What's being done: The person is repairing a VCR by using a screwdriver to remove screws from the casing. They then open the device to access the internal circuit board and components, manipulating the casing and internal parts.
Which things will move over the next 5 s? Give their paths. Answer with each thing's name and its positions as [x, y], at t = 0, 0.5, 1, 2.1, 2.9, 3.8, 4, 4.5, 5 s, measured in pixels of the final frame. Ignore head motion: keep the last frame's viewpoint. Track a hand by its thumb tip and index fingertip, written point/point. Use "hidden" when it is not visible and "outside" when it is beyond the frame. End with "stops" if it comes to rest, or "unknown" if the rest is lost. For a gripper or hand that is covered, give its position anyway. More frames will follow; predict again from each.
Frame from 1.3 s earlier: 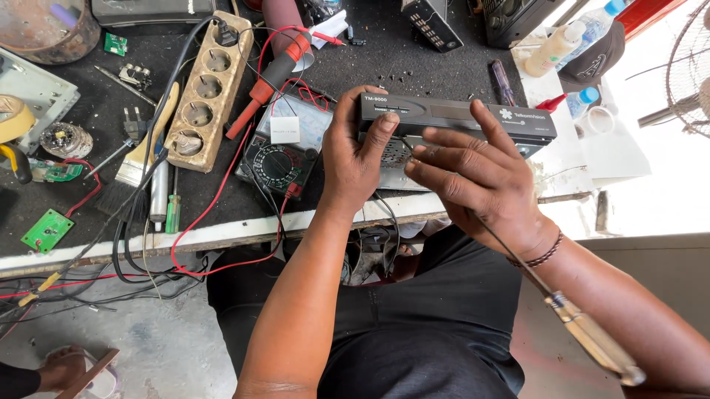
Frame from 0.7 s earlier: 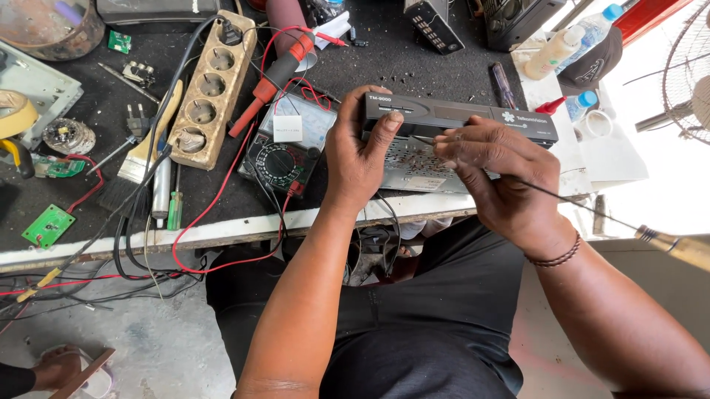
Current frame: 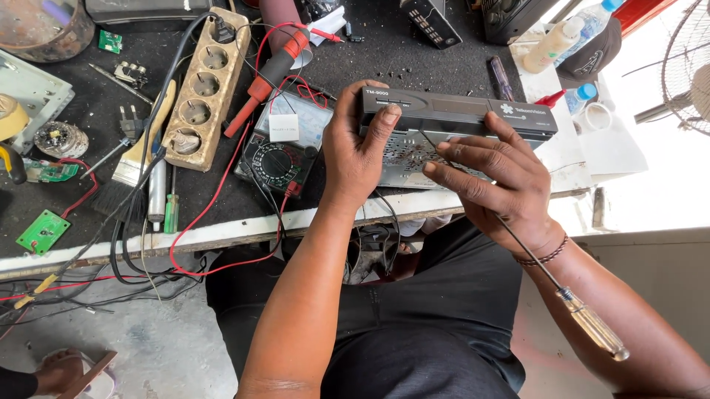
long screwdriver with clear yellowish handle: [532, 257] [494, 243] [555, 168] [472, 49] [449, 46] [526, 272] [484, 255] [559, 265] [619, 240]
right hand: [460, 178]/[429, 169] [451, 177]/[418, 173] [445, 153]/[447, 150] [411, 114]/[410, 127] [402, 123]/[395, 126] [433, 175]/[407, 161] [435, 182]/[397, 169] [479, 170]/[467, 164] [576, 165]/[573, 138]

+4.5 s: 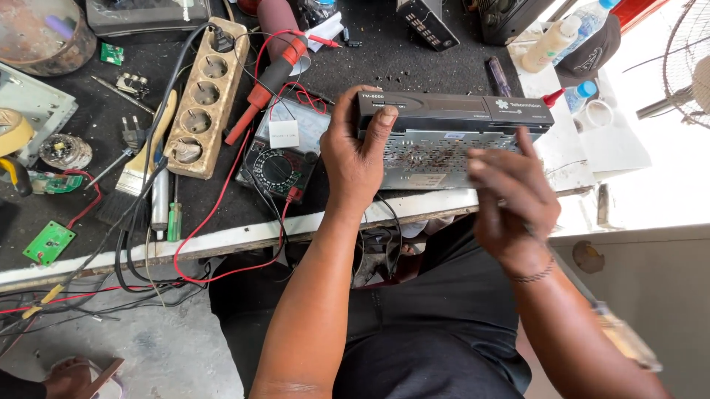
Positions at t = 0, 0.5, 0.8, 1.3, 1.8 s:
long screwdriver with clear yellowish handle: [560, 266] [621, 239] [607, 218] [597, 213] [625, 218]
left hand: [388, 111]/[373, 96] [389, 109]/[379, 96] [390, 116]/[381, 91] [368, 130]/[371, 98] [369, 126]/[367, 89]
right hand: [477, 173]/[465, 167] [575, 165]/[571, 138] [535, 147]/[571, 106] [531, 148]/[567, 108] [584, 142]/[585, 108]

